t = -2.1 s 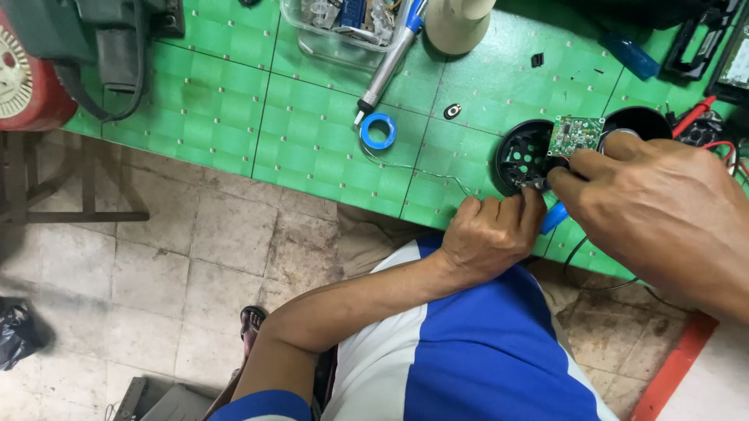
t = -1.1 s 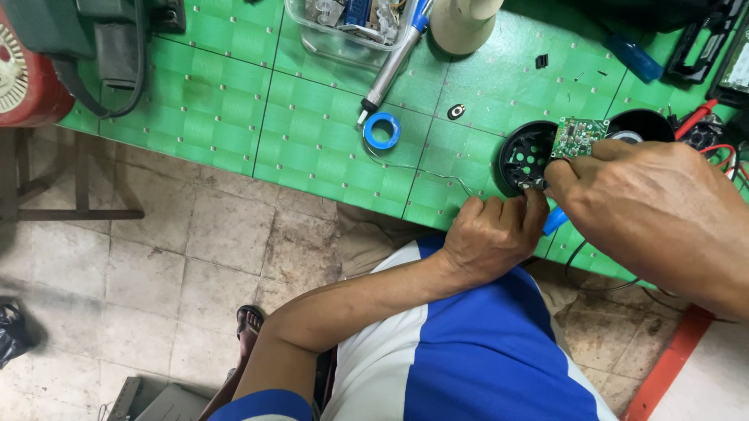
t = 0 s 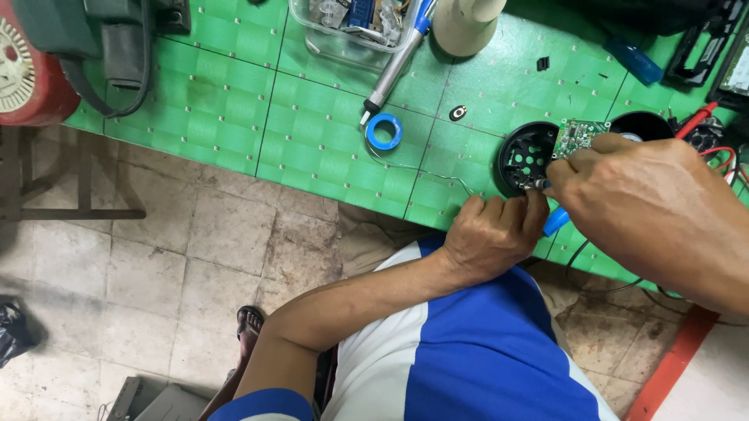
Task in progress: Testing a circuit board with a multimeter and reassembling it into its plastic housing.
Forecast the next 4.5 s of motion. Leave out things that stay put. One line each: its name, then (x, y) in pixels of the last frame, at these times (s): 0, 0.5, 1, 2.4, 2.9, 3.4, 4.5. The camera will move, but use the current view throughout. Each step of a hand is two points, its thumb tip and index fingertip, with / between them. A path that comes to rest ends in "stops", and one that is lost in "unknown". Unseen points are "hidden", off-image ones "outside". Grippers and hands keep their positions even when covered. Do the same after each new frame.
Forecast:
left hand: (540, 200)/(531, 194) (538, 199)/(530, 196) (540, 197)/(531, 195) (532, 199)/(532, 193) (533, 197)/(529, 195) (536, 196)/(530, 193) (516, 205)/(536, 110)
right hand: (592, 180)/(598, 204) (561, 197)/(599, 192) (602, 181)/(591, 190) (600, 176)/(589, 190) (556, 188)/(593, 192) (598, 175)/(589, 185) (595, 180)/(585, 190)

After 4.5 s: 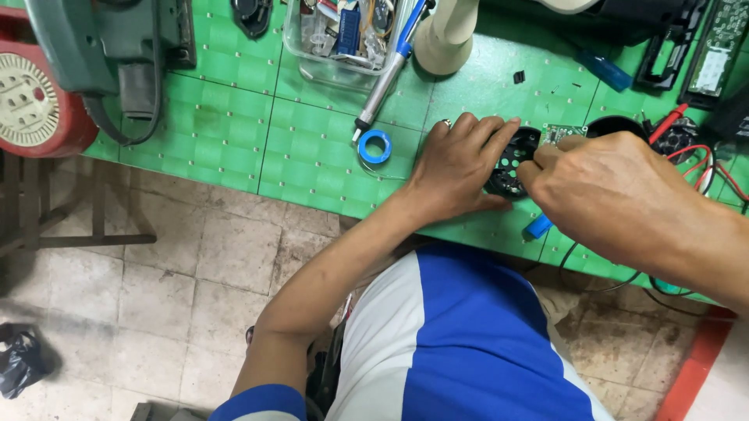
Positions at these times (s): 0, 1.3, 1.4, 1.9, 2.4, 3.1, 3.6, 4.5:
blue-handled craft knife: hidden hidden hidden hidden (671, 183) (436, 132) (447, 105) (428, 118)
black digital multimeter: (735, 115) (735, 115) (735, 115) (735, 115) (735, 115) (735, 115) (735, 115) outside
left hand: (506, 210)/(514, 120) (510, 199)/(514, 126) (511, 203)/(514, 126) (509, 199)/(516, 124) (523, 188)/(499, 141) (450, 141)/(430, 153) (457, 110)/(435, 112) (334, 127)/(330, 141)
right hand: (572, 181)/(563, 191) (552, 189)/(534, 192) (554, 185)/(537, 194) (566, 175)/(561, 177) (679, 199)/(689, 178) (500, 279)/(503, 259) outside outside

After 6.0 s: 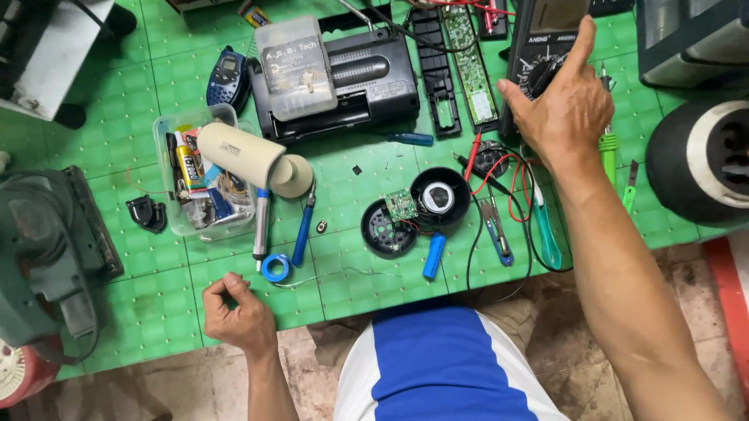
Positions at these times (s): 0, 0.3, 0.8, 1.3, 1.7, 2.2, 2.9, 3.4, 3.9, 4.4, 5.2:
red multimeter probe: (473, 156) (473, 156) (481, 142) (545, 121) (568, 179) (458, 288) (478, 256) (494, 260) (473, 262) (464, 263) (442, 264)
black multimeter probe: (483, 175) (483, 175) (476, 161) (522, 161) (548, 193) (420, 287) (352, 289) (354, 270) (356, 267) (362, 265) (363, 266)
black digital multimeter: (543, 64) (483, 128) stops
left hand: (226, 275)/(238, 282) (225, 274)/(242, 285) (224, 281)/(235, 284) (220, 309)/(225, 309) (365, 323)/(364, 324) (423, 309)/(432, 292) (369, 274)/(365, 266) (370, 259)/(369, 252) (374, 256)/(373, 249) (380, 255)/(376, 249) (380, 255)/(377, 250)
right hand: (503, 80)/(594, 20) (479, 148)/(508, 150) (470, 156)/(495, 170) (528, 128)/(534, 134) (552, 186)/(543, 177) (449, 310)/(459, 312) (478, 270)/(475, 257) (463, 272)/(484, 268) (461, 269)/(465, 255) (452, 257)/(456, 252) (431, 259)/(443, 254)

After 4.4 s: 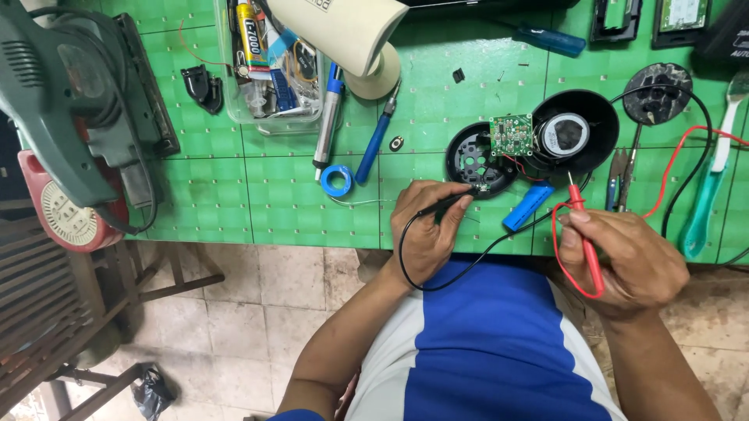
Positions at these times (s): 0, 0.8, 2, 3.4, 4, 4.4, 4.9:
red multimeter probe: (585, 234) (552, 228) (539, 214) (524, 200) (517, 237) (515, 238) (540, 229)
black multimeter probe: (442, 203) (444, 205) (444, 206) (445, 207) (437, 222) (439, 223) (438, 213)
left hand: (469, 197)/(466, 188) (469, 197)/(466, 190) (469, 196)/(467, 192) (470, 197)/(468, 193) (462, 210)/(458, 206) (464, 211)/(462, 206) (463, 199)/(462, 196)
right hand: (570, 223)/(576, 218) (538, 218)/(558, 216) (526, 202)/(540, 197) (512, 188)/(521, 183) (505, 228)/(512, 226) (503, 228)/(509, 228) (524, 219)/(540, 218)

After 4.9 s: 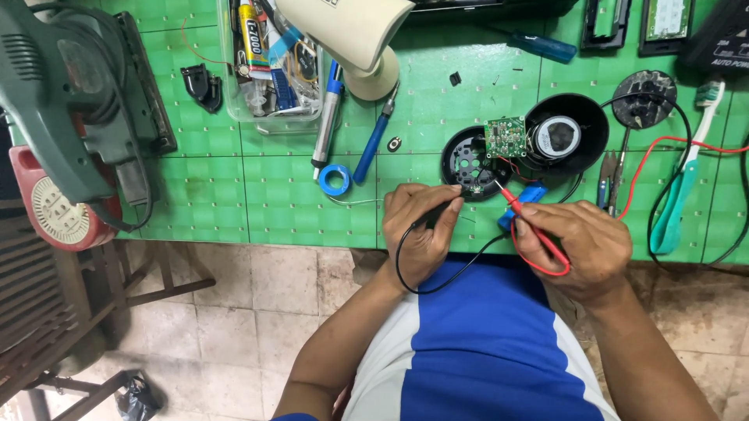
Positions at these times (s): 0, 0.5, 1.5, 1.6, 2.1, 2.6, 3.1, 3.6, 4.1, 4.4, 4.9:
red multimeter probe: (534, 227) (535, 225) (522, 213) (519, 208) (519, 201) (520, 200) (524, 201) (523, 199) (534, 219) (530, 214) (527, 210)
right hand: (518, 217)/(533, 216) (520, 216)/(533, 211) (513, 203)/(518, 201) (512, 198)/(518, 195) (510, 189)/(516, 183) (509, 187)/(518, 183) (512, 189)/(521, 184) (512, 185)/(519, 181) (518, 213)/(526, 204) (515, 210)/(521, 203) (513, 207)/(518, 201)

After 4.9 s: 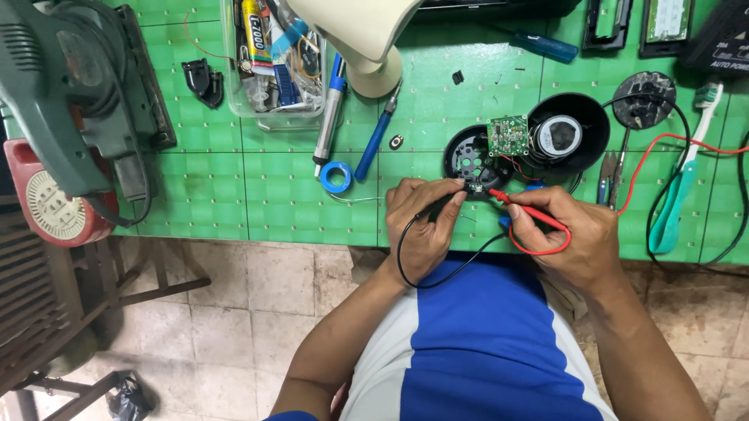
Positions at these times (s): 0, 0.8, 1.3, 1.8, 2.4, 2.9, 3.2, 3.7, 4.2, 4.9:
red multimeter probe: (528, 209) (527, 210) (525, 209) (525, 209) (525, 210) (525, 210) (526, 210) (535, 221) (630, 250) outside
black multimeter probe: (437, 205) (435, 169) (441, 155) (443, 156) (444, 156) (444, 156) (442, 157) (422, 220) (602, 214) outside
left hand: (463, 192)/(462, 187) (458, 165)/(461, 157) (464, 153)/(467, 147) (470, 156)/(472, 149) (471, 158)/(474, 149) (473, 157)/(473, 149) (469, 155)/(472, 148) (438, 202)/(445, 196) (562, 250)/(622, 230) (484, 207)/(519, 188)
right hand: (515, 206)/(519, 200) (515, 207)/(519, 199) (515, 207)/(518, 200) (514, 207)/(517, 200) (513, 207)/(516, 201) (513, 207)/(516, 201) (513, 207)/(516, 201) (523, 218)/(527, 208) (628, 289)/(637, 239) outside

